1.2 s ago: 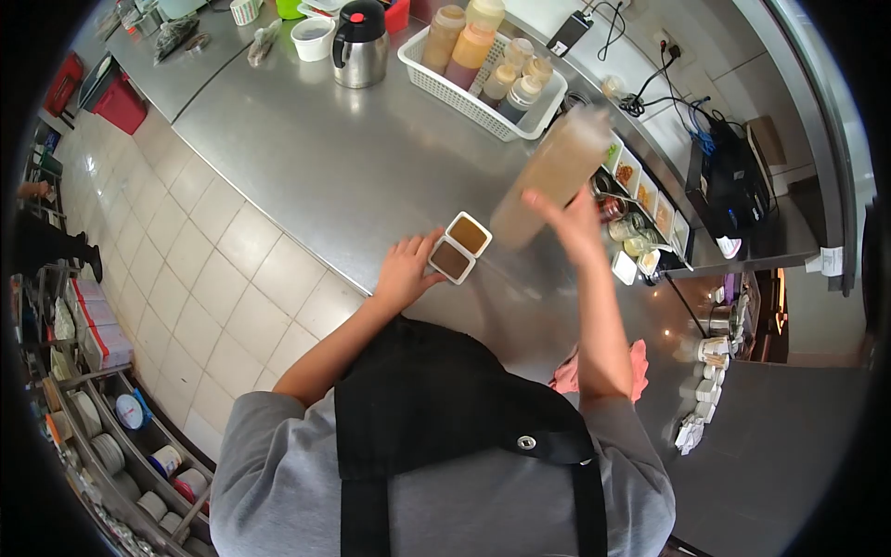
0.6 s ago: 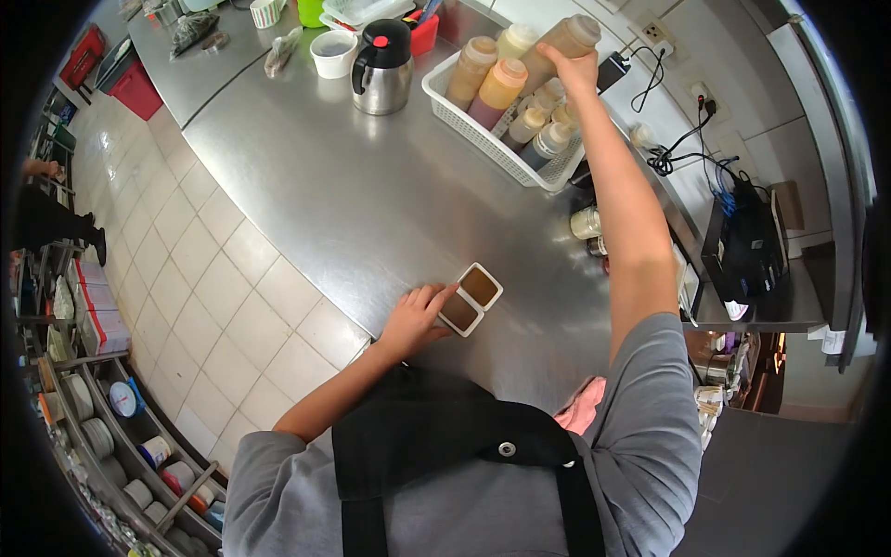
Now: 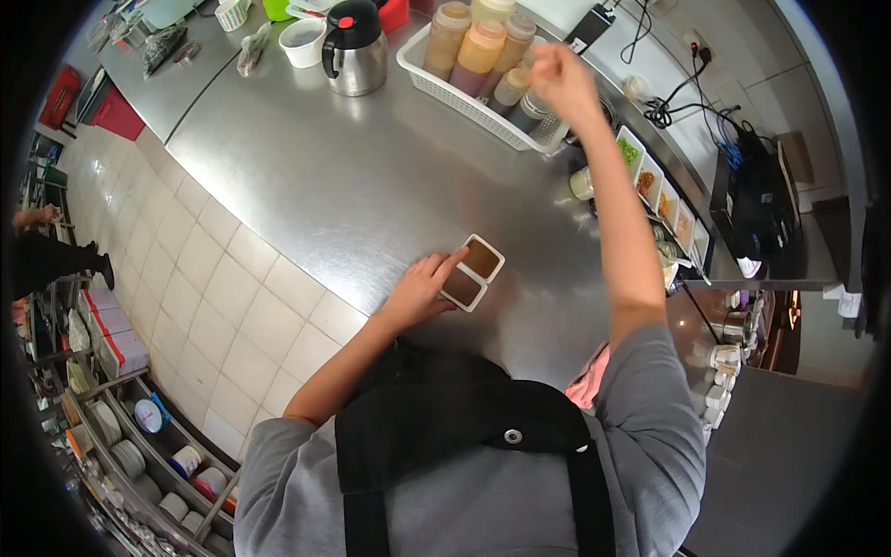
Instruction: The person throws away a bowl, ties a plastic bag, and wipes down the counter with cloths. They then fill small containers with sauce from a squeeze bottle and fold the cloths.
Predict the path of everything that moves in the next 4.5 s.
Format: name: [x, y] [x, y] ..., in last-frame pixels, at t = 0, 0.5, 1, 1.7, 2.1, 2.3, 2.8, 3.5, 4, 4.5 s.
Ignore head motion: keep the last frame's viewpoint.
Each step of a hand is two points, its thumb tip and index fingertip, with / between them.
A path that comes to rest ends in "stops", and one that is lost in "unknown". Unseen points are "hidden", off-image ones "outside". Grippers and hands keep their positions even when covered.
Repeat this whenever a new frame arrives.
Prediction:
white dish of amber sauce: [480, 258] [481, 257] [507, 266] [672, 354] [704, 337] [706, 309] [706, 270] [712, 276] stops
white dish of dark brown sauce: [462, 287] [468, 302] [483, 320] [588, 338] [622, 333] [635, 328] [658, 329] [673, 332] [701, 293] [701, 288]
empty white rectangular dish: [641, 282] [641, 282] [641, 282] [641, 282] [641, 282] [641, 282] [641, 282] [641, 282] [643, 283] [655, 330]
left hand: [451, 307]/[465, 250] [454, 325]/[472, 267] [473, 337]/[491, 284] [577, 354]/[601, 311] [614, 346]/[640, 309] [626, 339]/[652, 303] [649, 339]/[669, 307] [665, 340]/[684, 318] [646, 301]/[649, 269] [647, 347]/[661, 313]
right hand: [528, 77]/[535, 61] [487, 275]/[500, 239] [506, 288]/[521, 261] [662, 368]/[674, 351] [696, 348]/[708, 335] [699, 320]/[709, 306] [698, 279]/[707, 262] [669, 345]/[682, 328] [696, 304]/[708, 290] [669, 345]/[682, 322]

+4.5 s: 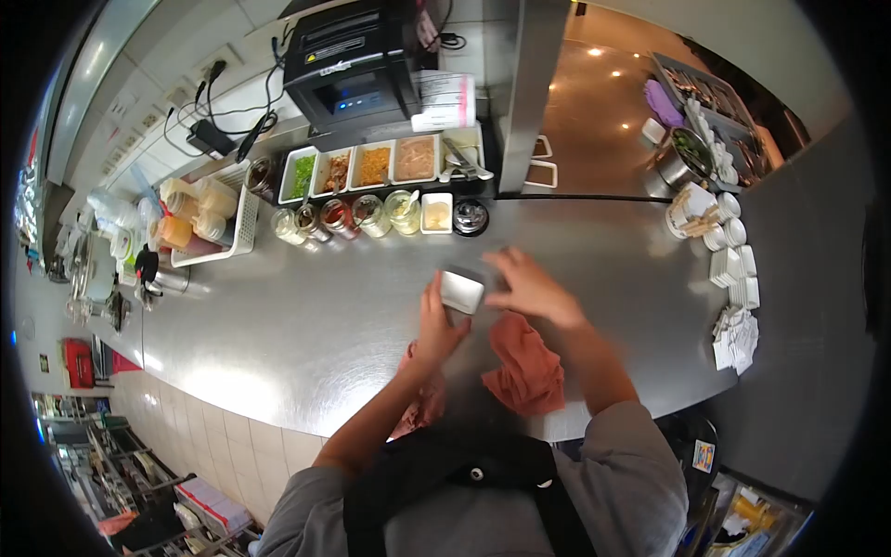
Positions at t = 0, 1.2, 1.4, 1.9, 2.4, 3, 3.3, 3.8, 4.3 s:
empty white rectangular dish: [461, 292] [736, 262] stops
white dish of pale yellow condiment: [437, 213] [437, 213] [437, 213] [437, 213] [432, 215] [488, 228] [490, 262] stops
light pink cloth: [423, 401] [423, 401] [423, 401] [388, 395] [344, 379] [347, 347] [341, 335] [342, 339] [336, 352]
salmon pink cloth: [525, 365] [546, 367] [534, 370] [379, 358] [379, 358] [379, 358] [379, 358] [378, 352] [337, 424]
left hand: [461, 320]/[436, 273] [521, 401]/[542, 386] [515, 395]/[532, 383] [409, 410]/[400, 373] [389, 396]/[370, 367] [390, 378]/[384, 350] [384, 347]/[370, 312] [363, 357]/[356, 341] [300, 420]/[293, 408]
right hand: [495, 294]/[496, 253] [726, 265]/[751, 266] [696, 265]/[721, 251] [484, 352]/[484, 331] [431, 235]/[436, 200] [486, 257]/[497, 210] [483, 289]/[494, 241] [412, 311]/[409, 279] [378, 360]/[371, 340]

